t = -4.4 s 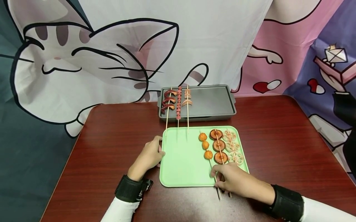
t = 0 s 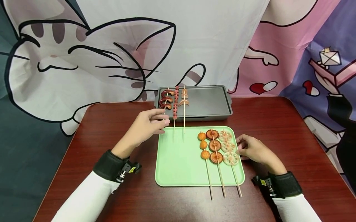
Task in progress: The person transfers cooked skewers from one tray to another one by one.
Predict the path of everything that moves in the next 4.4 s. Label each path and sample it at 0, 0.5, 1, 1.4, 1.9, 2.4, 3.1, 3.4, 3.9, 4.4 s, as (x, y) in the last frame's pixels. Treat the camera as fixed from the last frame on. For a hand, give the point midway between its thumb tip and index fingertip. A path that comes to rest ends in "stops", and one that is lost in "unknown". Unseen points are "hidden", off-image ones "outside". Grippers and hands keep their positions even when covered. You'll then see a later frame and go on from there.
shrimp skewer: (184, 102) (184, 102) (184, 102) (184, 102) (184, 102) (187, 103) (188, 100) (189, 101) (191, 107) (189, 117)
left hand: (163, 115) (171, 116) (181, 121) (181, 124) (183, 124) (181, 124) (182, 122) (183, 126) (183, 134) (183, 146)

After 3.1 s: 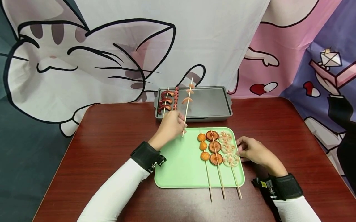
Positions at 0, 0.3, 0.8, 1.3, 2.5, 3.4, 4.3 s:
shrimp skewer: (188, 101) (189, 102) (190, 108) (189, 118) (189, 146) (193, 150) (194, 151)
left hand: (181, 123) (182, 127) (183, 135) (182, 147) (186, 174) (190, 177) (188, 167)

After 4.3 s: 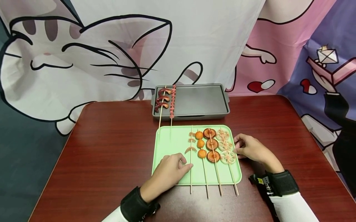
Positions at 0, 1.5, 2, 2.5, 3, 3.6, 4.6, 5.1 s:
red meat cube skewer: (172, 106) (172, 106) (173, 106) (172, 106) (173, 106) (177, 106) (176, 110) (178, 117)
left hand: (186, 165) (166, 117) (167, 122) (169, 124) (168, 123) (169, 123) (170, 131) (173, 142)

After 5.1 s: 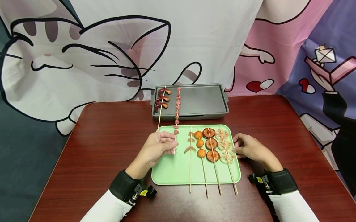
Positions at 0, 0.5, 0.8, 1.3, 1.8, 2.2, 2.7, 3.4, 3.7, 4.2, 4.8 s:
red meat cube skewer: (177, 117) (177, 124) (175, 131) (177, 143) (179, 153) (181, 156) stops
left hand: (173, 141) (173, 149) (171, 157) (173, 169) (175, 179) (176, 181) (177, 178) (175, 183) (176, 182) (177, 170) (154, 122)

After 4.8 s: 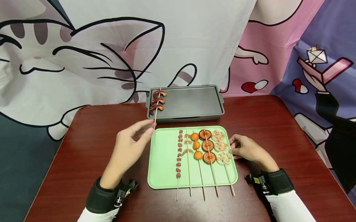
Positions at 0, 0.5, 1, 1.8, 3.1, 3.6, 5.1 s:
octopus tentacle skewer: (157, 107) (157, 107) (157, 107) (157, 107) (158, 118) (160, 129) (164, 156)
left hand: (150, 125) (132, 112) (140, 119) (152, 123) (155, 142) (157, 155) (160, 182)

